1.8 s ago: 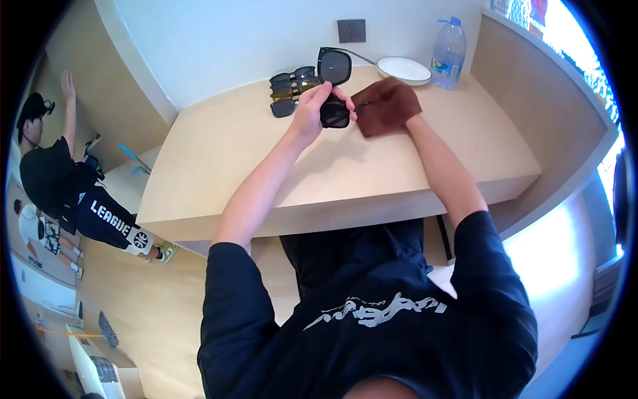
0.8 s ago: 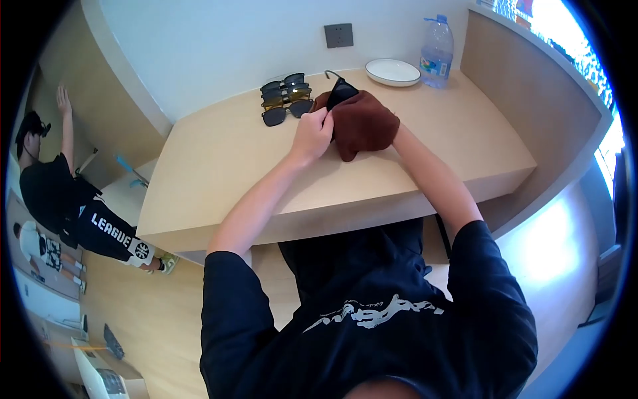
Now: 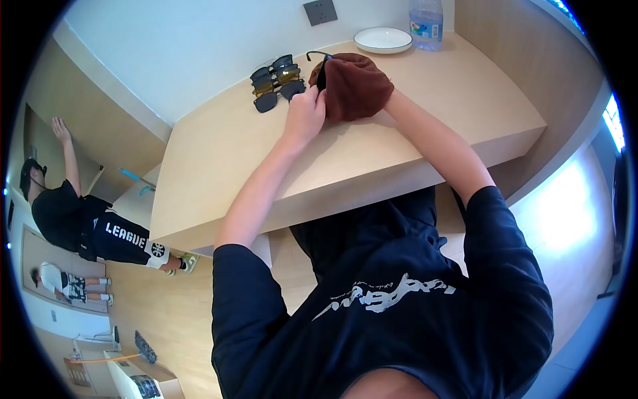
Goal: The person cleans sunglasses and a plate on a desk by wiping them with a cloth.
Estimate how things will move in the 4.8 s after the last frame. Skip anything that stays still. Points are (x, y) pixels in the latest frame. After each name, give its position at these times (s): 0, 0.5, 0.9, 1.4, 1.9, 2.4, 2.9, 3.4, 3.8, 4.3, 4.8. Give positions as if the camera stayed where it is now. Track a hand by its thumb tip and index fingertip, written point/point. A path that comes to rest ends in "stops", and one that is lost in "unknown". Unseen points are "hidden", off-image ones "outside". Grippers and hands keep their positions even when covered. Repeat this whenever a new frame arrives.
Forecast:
left hand: (325, 91)/(320, 99) (328, 97)/(325, 102) (327, 98)/(322, 102) (324, 95)/(318, 99) (325, 95)/(320, 100) (323, 95)/(319, 98) (328, 91)/(323, 100) (324, 92)/(321, 97) (324, 91)/(320, 96) (314, 83)/(314, 91) (313, 82)/(314, 90)
right hand: (333, 65)/(324, 69) (334, 69)/(327, 70) (335, 79)/(325, 80) (334, 73)/(324, 76) (336, 68)/(328, 73) (328, 94)/(324, 86) (340, 58)/(330, 66) (332, 71)/(326, 75) (327, 76)/(324, 74) (327, 83)/(318, 73) (324, 68)/(315, 65)

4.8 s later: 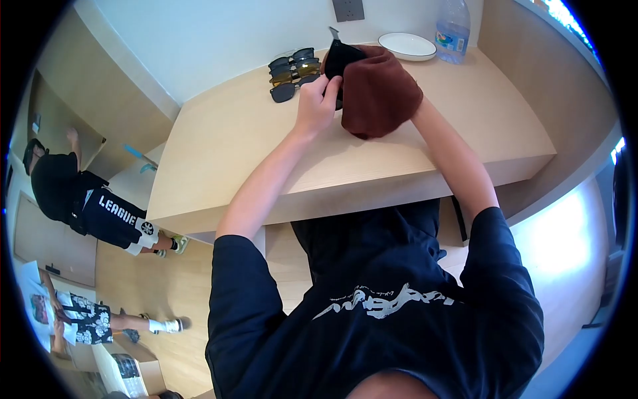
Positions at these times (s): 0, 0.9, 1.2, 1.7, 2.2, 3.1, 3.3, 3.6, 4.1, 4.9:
black thick-framed sunglasses: (337, 68) (328, 73) (329, 73) (338, 73) (322, 68) (328, 73) (325, 76) (320, 81) (322, 73) (333, 109)
brown cloth: (379, 92) (381, 98) (385, 99) (385, 87) (362, 116) (361, 113) (362, 119) (361, 125) (364, 116) (373, 105)
left hand: (338, 78)/(337, 87) (334, 85)/(329, 95) (336, 85)/(333, 95) (336, 86)/(345, 96) (318, 70)/(345, 71) (329, 78)/(354, 79) (327, 78)/(351, 80) (311, 67)/(339, 73) (318, 69)/(343, 78) (340, 103)/(342, 102)
right hand: (352, 65)/(343, 61) (354, 79)/(339, 59) (356, 79)/(349, 57) (369, 55)/(367, 48) (338, 116)/(331, 99) (338, 103)/(333, 96) (337, 107)/(331, 101) (333, 124)/(328, 113) (338, 100)/(329, 94) (343, 89)/(351, 66)

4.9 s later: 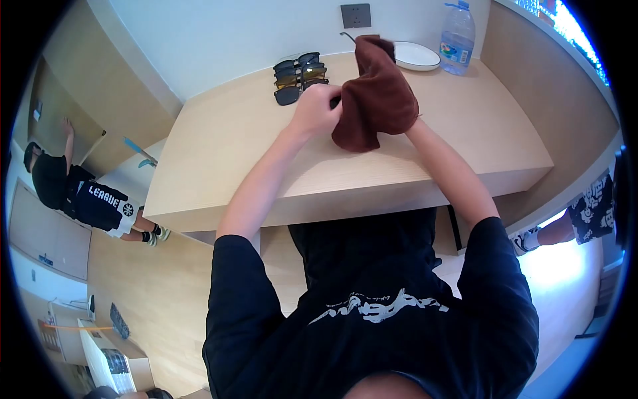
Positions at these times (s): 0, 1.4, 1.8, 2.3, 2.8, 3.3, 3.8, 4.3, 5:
black thick-framed sunglasses: (336, 102) (281, 63) (290, 56) (296, 56) (307, 62) (250, 63) stops
brown cloth: (377, 98) (386, 79) (380, 72) (380, 72) (384, 76) (386, 68) (382, 64) (381, 66) (363, 56)
white plate with dark rim: (414, 55) (414, 55) (414, 55) (414, 55) (414, 55) (414, 55) (389, 45) (371, 28) (296, 40)
left hand: (343, 97)/(345, 97) (294, 81)/(287, 82) (294, 82)/(286, 82) (295, 81)/(294, 77) (301, 81)/(298, 75) (333, 90)/(333, 87) (358, 85)/(359, 84) (340, 59)/(337, 60) (274, 62)/(278, 59)
right hand: (347, 81)/(356, 59) (375, 70)/(381, 68) (370, 55)/(372, 66) (368, 55)/(373, 67) (375, 57)/(382, 68) (379, 60)/(384, 59) (374, 62)/(378, 59) (369, 64)/(374, 61) (349, 40)/(353, 38)

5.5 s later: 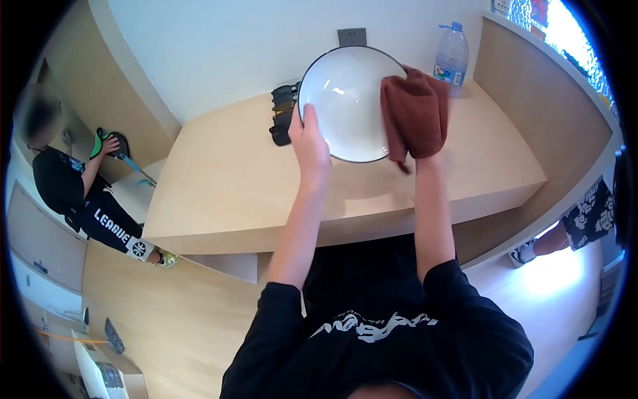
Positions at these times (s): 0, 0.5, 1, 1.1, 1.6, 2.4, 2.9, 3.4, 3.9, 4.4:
brown cloth: (415, 114) (392, 182) (422, 171) (424, 168) (383, 176) (412, 192) (398, 180) (347, 186) (330, 187) (360, 202)
white plate with dark rim: (355, 104) (358, 124) (384, 143) (403, 129) (344, 132) (359, 155) (337, 175) (308, 131) (304, 159) (332, 206)
left hand: (300, 105)/(307, 95) (302, 147)/(304, 132) (296, 179)/(266, 153) (291, 179)/(254, 158) (305, 167)/(288, 149) (263, 191)/(247, 136) (283, 157)/(313, 145) (278, 168)/(313, 149) (315, 227)/(311, 199) (345, 220)/(354, 202)
right hand: (399, 94)/(401, 82) (377, 155)/(383, 152) (421, 127)/(415, 121) (426, 130)/(420, 124) (383, 144)/(379, 139) (387, 161)/(399, 129) (379, 174)/(376, 146) (330, 224)/(320, 190) (304, 164)/(295, 126) (338, 224)/(329, 188)

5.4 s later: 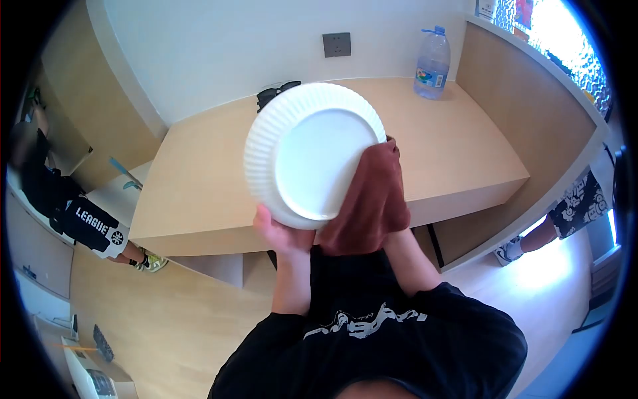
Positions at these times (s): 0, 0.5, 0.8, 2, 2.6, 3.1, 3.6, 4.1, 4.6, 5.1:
brown cloth: (371, 199) (393, 177) (375, 192) (404, 180) (378, 207) (386, 207) (404, 209) (383, 225) (377, 234) (407, 213)
white plate with dark rim: (316, 156) (330, 146) (324, 143) (330, 171) (321, 169) (325, 182) (332, 189) (330, 180) (335, 183) (339, 190)
left hand: (239, 204)/(259, 166) (285, 184)/(283, 152) (262, 185)/(286, 161) (259, 198)/(284, 168) (253, 216)/(281, 182) (270, 214)/(289, 185) (262, 225)/(291, 187) (273, 230)/(299, 190) (286, 224)/(307, 195) (286, 220)/(313, 189)
right hand: (356, 162)/(369, 142) (362, 149)/(377, 125) (355, 164)/(368, 140) (368, 165)/(376, 133) (355, 181)/(376, 153) (358, 187)/(369, 164) (374, 187)/(384, 158) (365, 188)/(378, 167) (372, 194)/(377, 181) (372, 195)/(382, 166)

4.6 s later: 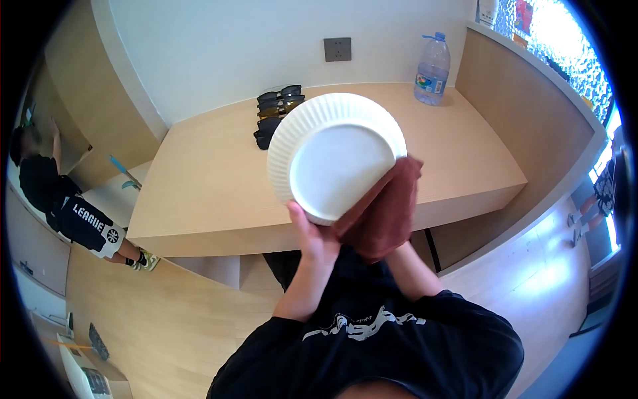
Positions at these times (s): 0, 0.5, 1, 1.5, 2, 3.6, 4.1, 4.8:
brown cloth: (382, 211) (413, 187) (380, 197) (392, 209) (409, 212) (418, 130) (402, 121) (400, 114)
white plate with dark rim: (337, 160) (342, 166) (304, 163) (352, 148) (350, 185) (392, 83) (389, 94) (386, 90)
left hand: (287, 201)/(309, 176) (287, 196)/(314, 169) (316, 203)/(291, 183) (349, 204)/(364, 181) (303, 176)/(310, 163) (337, 185)/(326, 166) (345, 191)/(343, 179) (350, 190)/(352, 188)
right hand: (376, 170)/(380, 158) (376, 170)/(385, 139) (360, 186)/(356, 168) (392, 173)/(396, 150) (390, 184)/(391, 170) (409, 106)/(406, 108) (390, 110)/(395, 113) (385, 119)/(396, 112)

